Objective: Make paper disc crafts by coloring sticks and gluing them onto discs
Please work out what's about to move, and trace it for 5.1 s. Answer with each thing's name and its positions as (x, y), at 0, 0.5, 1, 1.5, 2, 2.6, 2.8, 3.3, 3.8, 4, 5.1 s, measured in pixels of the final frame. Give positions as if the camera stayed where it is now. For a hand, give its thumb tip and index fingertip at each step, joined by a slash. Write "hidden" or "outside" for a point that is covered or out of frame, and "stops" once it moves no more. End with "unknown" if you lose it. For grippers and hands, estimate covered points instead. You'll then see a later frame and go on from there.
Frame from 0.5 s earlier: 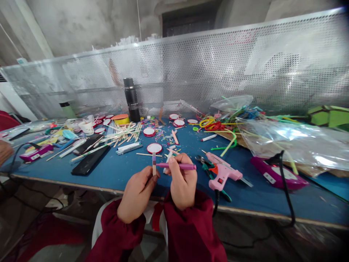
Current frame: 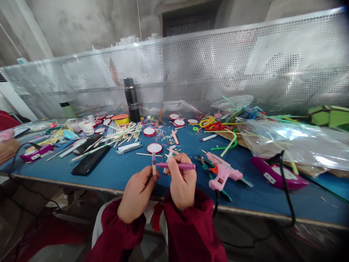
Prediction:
left hand: (158, 174)/(158, 180) (158, 174)/(158, 181) (157, 174)/(158, 180) (158, 174)/(157, 180) (158, 173)/(158, 180) (158, 174)/(157, 180) (158, 174)/(158, 181) (158, 174)/(159, 180) (158, 174)/(159, 181) (158, 174)/(159, 179) (162, 181)/(160, 183)

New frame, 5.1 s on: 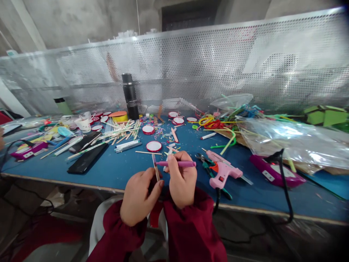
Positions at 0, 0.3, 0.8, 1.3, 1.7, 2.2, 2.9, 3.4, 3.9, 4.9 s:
flat wooden craft stick with purple coloring: (156, 167) (155, 167) (154, 164) (154, 164) (154, 164) (155, 164) (154, 163) (154, 159) (155, 152) (149, 153)
purple marker pen: (177, 164) (176, 164) (177, 164) (177, 164) (177, 165) (178, 165) (177, 164) (176, 162) (175, 155) (166, 155)
left hand: (162, 179)/(160, 181) (162, 180)/(160, 182) (157, 175)/(157, 182) (157, 174)/(158, 179) (157, 174)/(158, 180) (157, 174)/(157, 181) (157, 174)/(158, 180) (157, 169)/(155, 181) (157, 160)/(156, 170) (154, 162)/(154, 169)
right hand: (172, 154)/(170, 166) (171, 153)/(169, 165) (173, 153)/(170, 165) (173, 154)/(170, 166) (173, 154)/(170, 166) (174, 153)/(170, 166) (173, 154)/(170, 166) (173, 150)/(169, 163) (170, 144)/(167, 156) (161, 147)/(161, 155)

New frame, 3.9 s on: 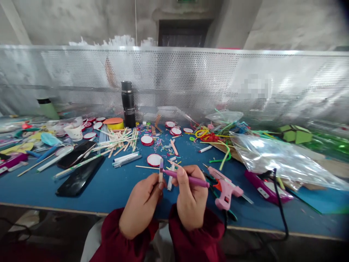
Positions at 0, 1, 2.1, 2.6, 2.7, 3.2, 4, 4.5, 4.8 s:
purple marker pen: (186, 179) (174, 176) (173, 177) stops
left hand: (165, 181)/(162, 192) (161, 183)/(159, 190) (158, 181)/(160, 185) stops
right hand: (181, 167)/(177, 179) (170, 168)/(168, 175) (169, 170)/(169, 177) (170, 171)/(168, 176) (170, 171)/(168, 177) stops

